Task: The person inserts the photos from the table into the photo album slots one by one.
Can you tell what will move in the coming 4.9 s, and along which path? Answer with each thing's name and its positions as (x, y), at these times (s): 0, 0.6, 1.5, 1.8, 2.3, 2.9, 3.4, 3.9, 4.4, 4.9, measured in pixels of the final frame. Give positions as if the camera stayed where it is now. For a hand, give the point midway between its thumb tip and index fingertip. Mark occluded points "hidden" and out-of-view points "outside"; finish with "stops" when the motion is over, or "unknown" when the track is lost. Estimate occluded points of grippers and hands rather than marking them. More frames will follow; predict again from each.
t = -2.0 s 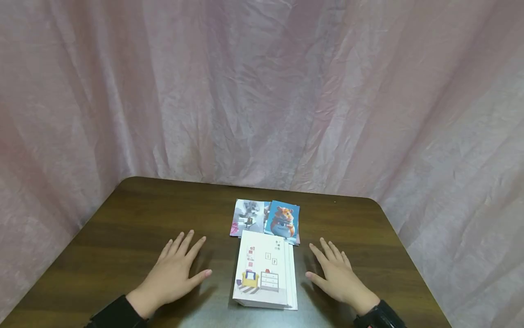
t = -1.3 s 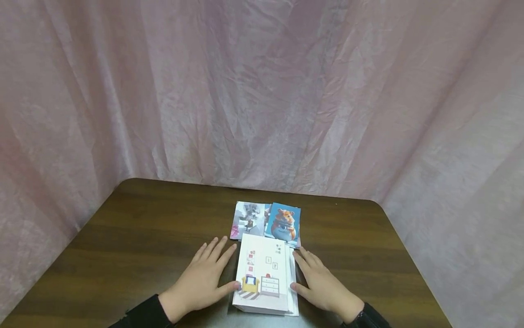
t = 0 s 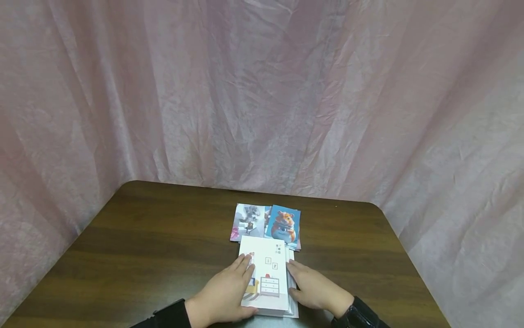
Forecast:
white photo album: (264, 275) (264, 273) (264, 274) (263, 276) (256, 275) (248, 274) (242, 275) stops
left hand: (254, 287) (252, 283) (249, 269) (243, 263) (220, 259) (198, 254) (185, 267) (190, 280) (194, 283) (194, 285)

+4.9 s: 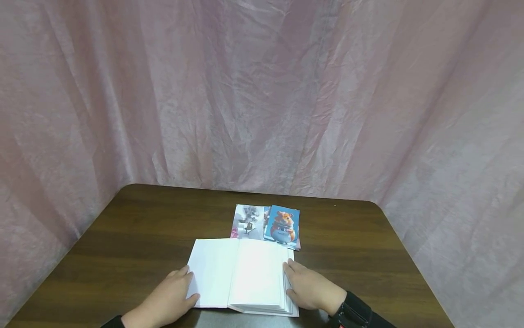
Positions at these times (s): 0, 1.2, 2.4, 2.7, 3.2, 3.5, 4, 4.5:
left hand: (193, 286) (241, 293) (247, 294) (251, 294) stops
right hand: (281, 279) (281, 278) (283, 250) (286, 234) (288, 220) (289, 217) stops

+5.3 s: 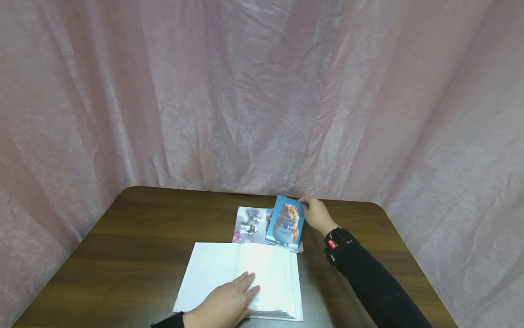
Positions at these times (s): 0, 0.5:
blue photo of orange hamster: (286, 222) (282, 211)

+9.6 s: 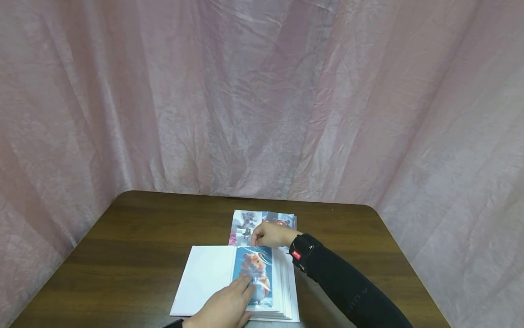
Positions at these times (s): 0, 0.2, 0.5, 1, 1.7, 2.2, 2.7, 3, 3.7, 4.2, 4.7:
blue photo of orange hamster: (253, 276) (253, 276) (253, 276) (254, 275) (250, 271) (244, 259) hidden hidden hidden hidden hidden
left hand: (252, 301) (251, 301) (253, 300) (254, 299) (258, 288) (248, 278) (217, 271) (202, 274) (199, 283) (201, 288) (208, 293)
right hand: (251, 245) (252, 246) (253, 246) (256, 241) (263, 235) (268, 234) (273, 230) (277, 227) (283, 219) (280, 219) (279, 224)

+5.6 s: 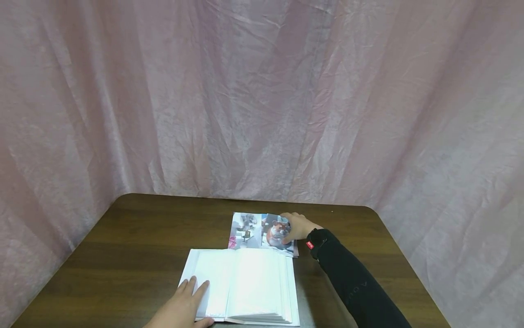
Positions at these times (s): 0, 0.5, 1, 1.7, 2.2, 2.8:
gray photo of brown hamster: (278, 234) (278, 233) (278, 231) (278, 229) (280, 222) (267, 215)
right hand: (278, 228) (279, 227) (282, 215) (285, 209) (289, 201) (280, 196)

